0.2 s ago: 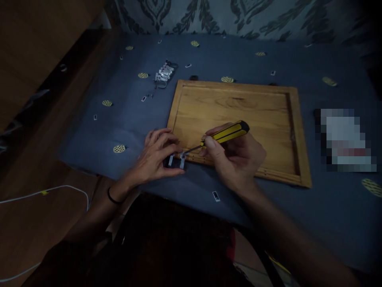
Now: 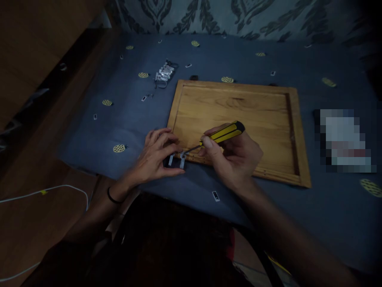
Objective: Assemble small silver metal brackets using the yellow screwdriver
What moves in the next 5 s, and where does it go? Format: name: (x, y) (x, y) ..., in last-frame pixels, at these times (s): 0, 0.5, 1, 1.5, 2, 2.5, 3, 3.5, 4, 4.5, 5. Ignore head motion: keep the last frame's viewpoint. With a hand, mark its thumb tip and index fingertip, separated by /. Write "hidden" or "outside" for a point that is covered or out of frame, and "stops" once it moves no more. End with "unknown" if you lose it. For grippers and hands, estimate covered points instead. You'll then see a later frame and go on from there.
yellow and black screwdriver: (215, 139) (209, 142) (193, 135) (201, 135) (200, 138) (200, 137) (201, 137) (203, 138) (215, 132) (212, 133) (208, 135)
right hand: (201, 140)/(201, 136) (193, 144)/(198, 146) (177, 141)/(186, 144) (187, 141)/(188, 137) (182, 143)/(191, 142) (177, 144)/(201, 144) (177, 142)/(204, 146) (182, 139)/(205, 144) (194, 131)/(205, 136) (192, 133)/(204, 138) (190, 136)/(200, 140)

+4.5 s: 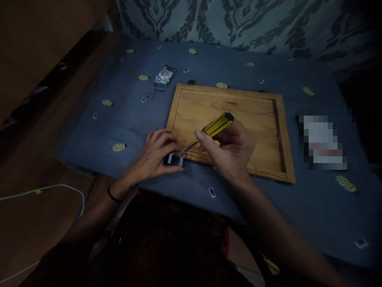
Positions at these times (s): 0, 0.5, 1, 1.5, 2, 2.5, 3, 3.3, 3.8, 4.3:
yellow and black screwdriver: (209, 132) (206, 134) (201, 137) (214, 133) (205, 136) (203, 139) (202, 140) (202, 139) (213, 131) (204, 134)
right hand: (192, 132)/(203, 136) (189, 134)/(199, 139) (183, 139)/(205, 145) (193, 134)/(202, 138) (187, 138)/(201, 145) (185, 141)/(199, 149) (183, 142)/(200, 148) (182, 142)/(200, 148) (194, 132)/(206, 140) (192, 133)/(201, 144)

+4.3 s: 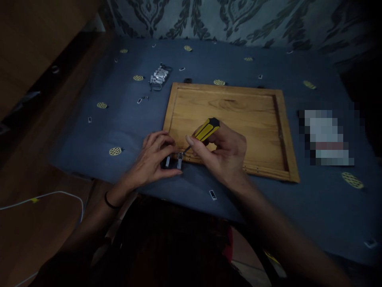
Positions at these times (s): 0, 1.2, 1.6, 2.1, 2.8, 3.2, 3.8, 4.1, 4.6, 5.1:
yellow and black screwdriver: (201, 136) hidden (205, 136) (200, 139) (198, 140) (200, 140) (196, 139) (194, 140) (194, 140) (213, 130)

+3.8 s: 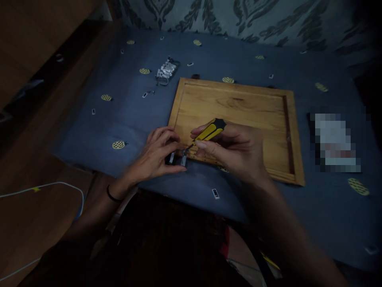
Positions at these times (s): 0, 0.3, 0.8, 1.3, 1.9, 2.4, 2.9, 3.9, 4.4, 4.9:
yellow and black screwdriver: (205, 135) (203, 136) (203, 137) (225, 126) (211, 130) (212, 130) (228, 122) (216, 128) (242, 110) (238, 115)
left hand: (187, 171)/(185, 149) (187, 170)/(185, 150) (187, 171)/(185, 149) (187, 171)/(186, 149) (187, 171)/(185, 149) (187, 172)/(184, 144) (167, 136)/(167, 132) (163, 133)/(166, 131) (137, 79)/(140, 80) (157, 80)/(153, 74)
right hand: (190, 143)/(194, 144) (187, 143)/(193, 145) (184, 144)/(194, 144) (207, 128)/(207, 125) (195, 134)/(197, 133) (196, 132)/(198, 134) (207, 123)/(208, 123) (199, 127)/(202, 135) (231, 108)/(231, 109) (240, 106)/(232, 114)

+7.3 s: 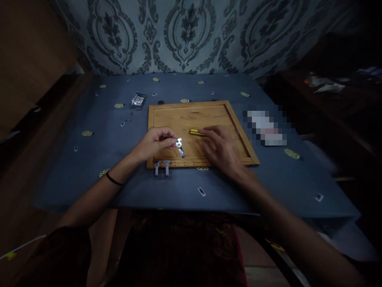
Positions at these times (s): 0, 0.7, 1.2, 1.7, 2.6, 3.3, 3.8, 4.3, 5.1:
small silver metal bracket: (180, 147) (180, 162) (179, 165) (179, 168) stops
left hand: (181, 141)/(177, 142) (178, 156)/(177, 159) (172, 150)/(174, 153) (168, 152)/(175, 156) (180, 182)/(177, 164) (180, 176)/(175, 166) (179, 176)/(176, 166) (179, 176)/(176, 166) (179, 180)/(173, 165)
right hand: (200, 142)/(193, 134) (178, 173)/(178, 174) (179, 174)/(179, 177) (178, 176)/(180, 180) (176, 170)/(179, 178) (175, 169)/(178, 179) (185, 170)/(178, 165) (184, 172)/(173, 160) (182, 171)/(175, 169)

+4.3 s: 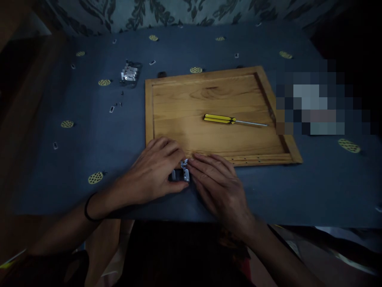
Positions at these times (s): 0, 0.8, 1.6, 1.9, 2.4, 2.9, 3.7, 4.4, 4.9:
left hand: (187, 180)/(183, 167) (187, 185)/(180, 165) (188, 180)/(180, 164) (187, 179)/(180, 166) (187, 179)/(180, 166) (188, 179)/(181, 166) (185, 173)/(180, 160) (161, 147)/(175, 154) (156, 140)/(169, 145)
right hand: (194, 175)/(180, 162) (192, 174)/(182, 170) (192, 175)/(177, 168) (192, 175)/(177, 168) (193, 174)/(180, 168) (195, 174)/(180, 160) (192, 173)/(178, 164) stops

